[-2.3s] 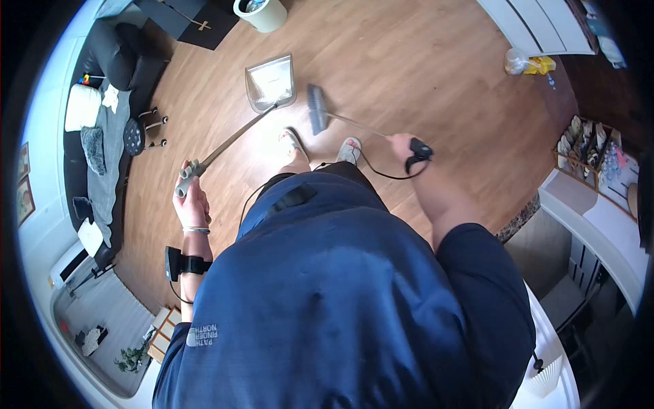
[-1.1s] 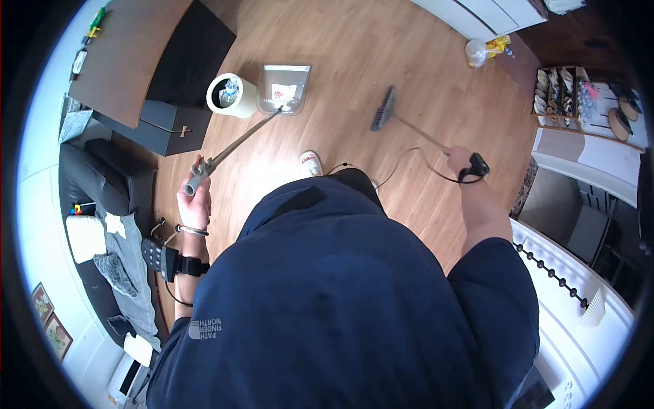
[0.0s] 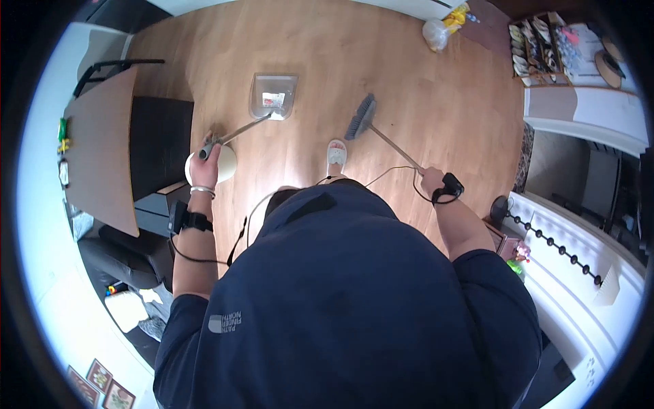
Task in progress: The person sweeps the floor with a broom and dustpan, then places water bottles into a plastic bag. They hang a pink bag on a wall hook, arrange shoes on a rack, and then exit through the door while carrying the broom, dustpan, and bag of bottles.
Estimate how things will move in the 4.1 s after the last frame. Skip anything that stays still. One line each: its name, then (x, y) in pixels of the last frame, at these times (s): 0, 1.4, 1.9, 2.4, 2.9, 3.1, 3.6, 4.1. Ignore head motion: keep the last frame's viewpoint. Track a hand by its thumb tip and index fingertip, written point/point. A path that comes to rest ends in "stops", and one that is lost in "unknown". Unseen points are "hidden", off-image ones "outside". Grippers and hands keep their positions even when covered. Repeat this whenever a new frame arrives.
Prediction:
long-handled grey broom: (384, 138) (330, 40) (255, 0) (302, 25) (374, 101) (385, 74) (433, 55) (464, 112)
long-handled translucent dustpan: (273, 100) (226, 11) (233, 11) (241, 15) outside outside outside (420, 4)
left hand: (218, 145)/(211, 134) (199, 36)/(203, 27) (176, 40)/(175, 40) (169, 41)/(173, 35) outside outside outside outside
right hand: (424, 176)/(420, 173) (371, 100)/(371, 92) (282, 22)/(279, 21) (325, 63)/(321, 57) (371, 145)/(372, 141) (377, 136)/(379, 129) (427, 88)/(424, 87) (461, 172)/(459, 163)

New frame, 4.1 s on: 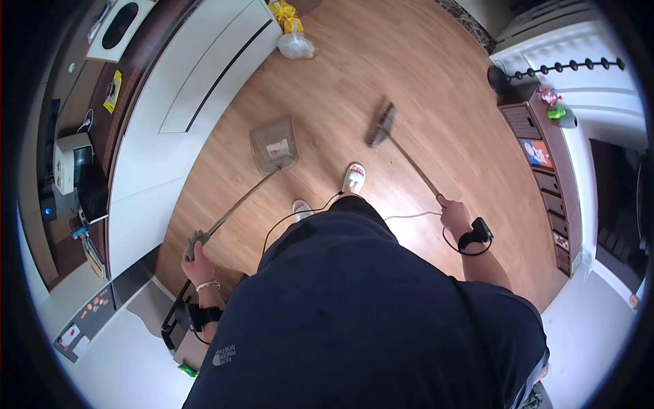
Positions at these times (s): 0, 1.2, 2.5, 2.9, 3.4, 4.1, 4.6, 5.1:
long-handled grey broom: (403, 152) (433, 122) (441, 75) (443, 15) (496, 81) (417, 123) (430, 161) (405, 233)
long-handled translucent dustpan: (275, 146) (347, 65) outside outside outside (472, 22) (447, 38) (430, 64)
left hand: (197, 243)/(198, 241) (253, 110)/(247, 104) outside outside outside outside outside outside
right hand: (444, 210)/(438, 200) (449, 170)/(449, 177) (418, 125)/(419, 123) (451, 48)/(446, 44) (486, 99)/(482, 107) (387, 125)/(380, 125) (362, 171)/(359, 168) (386, 239)/(385, 239)

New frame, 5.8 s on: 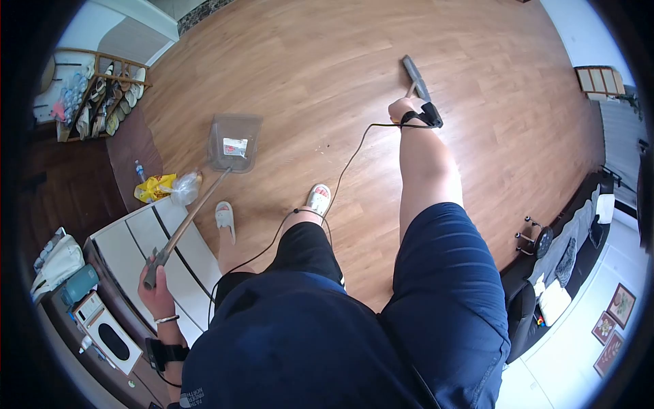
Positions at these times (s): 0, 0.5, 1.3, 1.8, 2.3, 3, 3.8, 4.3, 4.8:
long-handled grey broom: (413, 86) (362, 149) (301, 241) (253, 222) (292, 204) (235, 206) (217, 217) (210, 220) (217, 183)
long-handled translucent dustpan: (234, 145) (242, 170) (180, 228) (179, 223) (180, 215) (165, 219) (159, 223) (150, 222) (146, 244)
left hand: (157, 268)/(152, 257) (154, 251)/(150, 239) (147, 230)/(147, 219) (163, 214)/(165, 203) (169, 193)/(169, 185) (147, 209)/(145, 202) (142, 221)/(143, 213) (138, 224)/(140, 217) (132, 276)/(129, 265)
right hand: (392, 119)/(396, 117) (364, 208)/(368, 197) (298, 292)/(304, 280) (244, 259)/(243, 255) (284, 243)/(287, 239) (267, 268)/(268, 248) (258, 272)/(258, 251) (240, 255)/(239, 244) (245, 222)/(249, 210)

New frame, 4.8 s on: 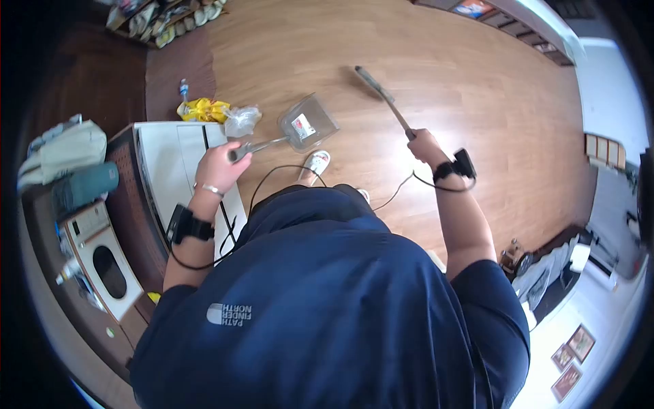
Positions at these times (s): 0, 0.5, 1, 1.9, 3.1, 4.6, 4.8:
long-handled grey broom: (391, 105) (364, 154) (405, 183) (371, 227) (331, 249) (340, 245) (364, 217)
long-handled translucent dustpan: (306, 124) (314, 203) (346, 224) (315, 263) (286, 272) (264, 268) (275, 246)
left hand: (248, 157)/(241, 145) (263, 281)/(249, 273) (297, 285)/(284, 279) (294, 276)/(285, 268) (275, 271)/(269, 265) (243, 283)/(237, 275) (248, 262)/(241, 256)
right hand: (413, 144)/(409, 138) (406, 177)/(399, 172) (450, 215)/(439, 204) (398, 260)/(393, 247) (352, 273)/(349, 267) (374, 282)/(375, 268) (393, 258)/(394, 245)

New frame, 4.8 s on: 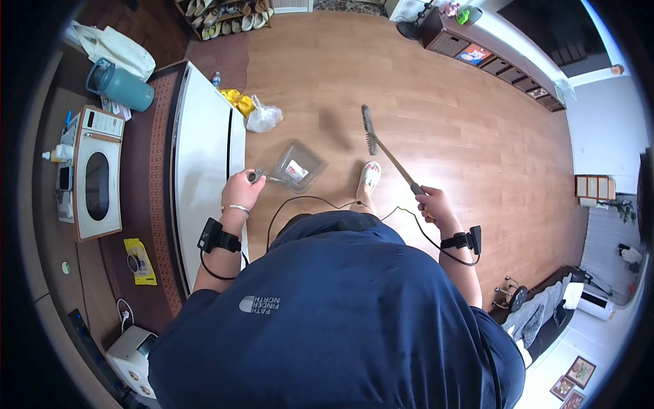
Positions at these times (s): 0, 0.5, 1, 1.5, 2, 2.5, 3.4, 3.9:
long-handled grey broom: (388, 154) (438, 104) (419, 44) outside outside outside outside (353, 76)
long-handled translucent dustpan: (296, 167) (356, 97) (341, 44) (322, 17) outside outside outside (350, 50)
left hand: (262, 177)/(255, 174) (319, 108)/(306, 107) (312, 69)/(298, 75) (306, 28)/(295, 35) outside outside outside/(360, 1) (354, 87)/(349, 101)
right hand: (416, 198)/(415, 192) (476, 139)/(471, 138) (459, 69)/(453, 69) outside outside outside outside unknown

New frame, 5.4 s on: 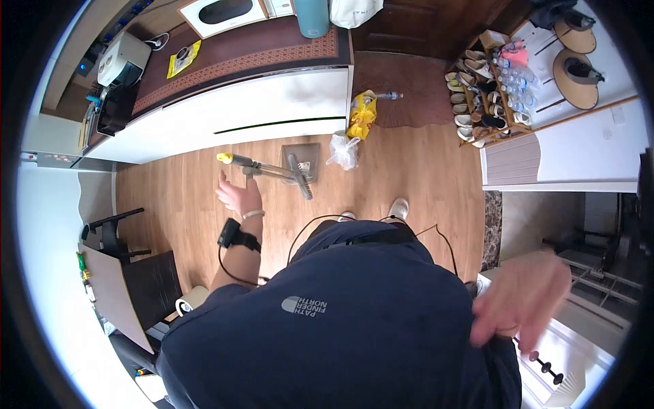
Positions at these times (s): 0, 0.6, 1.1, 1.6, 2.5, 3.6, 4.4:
clear plastic bag with yellow print: hidden hidden hidden (307, 79) (356, 104) (499, 110) (565, 145)
white cabinet drawer: (278, 115) (284, 108) (294, 112) (287, 112) (283, 108) (278, 115) (278, 115)
left hand: (247, 178)/(234, 172) (320, 73)/(306, 74) (314, 77)/(303, 75) (306, 77)/(299, 82) (339, 78)/(327, 74) (427, 114)/(429, 106) (549, 124)/(555, 126)
right hand: (539, 353)/(518, 356) (519, 109)/(525, 124) (503, 74)/(507, 83) (491, 65)/(495, 72) (494, 84)/(496, 92) (528, 127)/(529, 124) (579, 178)/(582, 175)

